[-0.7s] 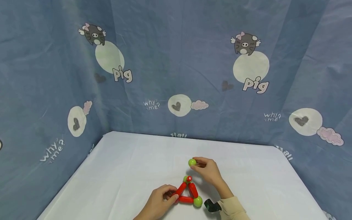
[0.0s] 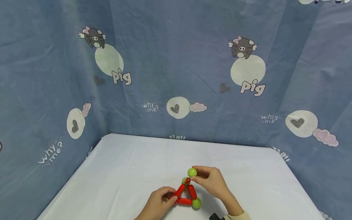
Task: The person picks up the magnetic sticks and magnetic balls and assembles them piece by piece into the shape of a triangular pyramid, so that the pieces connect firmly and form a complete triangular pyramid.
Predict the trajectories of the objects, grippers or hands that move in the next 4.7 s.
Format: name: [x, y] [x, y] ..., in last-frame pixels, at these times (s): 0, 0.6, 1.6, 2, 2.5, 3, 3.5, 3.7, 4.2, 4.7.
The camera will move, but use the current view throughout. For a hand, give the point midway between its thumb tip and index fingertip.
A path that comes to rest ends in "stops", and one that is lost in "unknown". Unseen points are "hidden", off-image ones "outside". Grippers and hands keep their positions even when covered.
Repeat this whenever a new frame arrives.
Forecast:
green magnetic ball: [192, 173] [190, 178] [187, 181] stops
right hand: [186, 172] [185, 177] [180, 180] [179, 181] [178, 182] [178, 182] [178, 182] [178, 182] [181, 180] [184, 188]

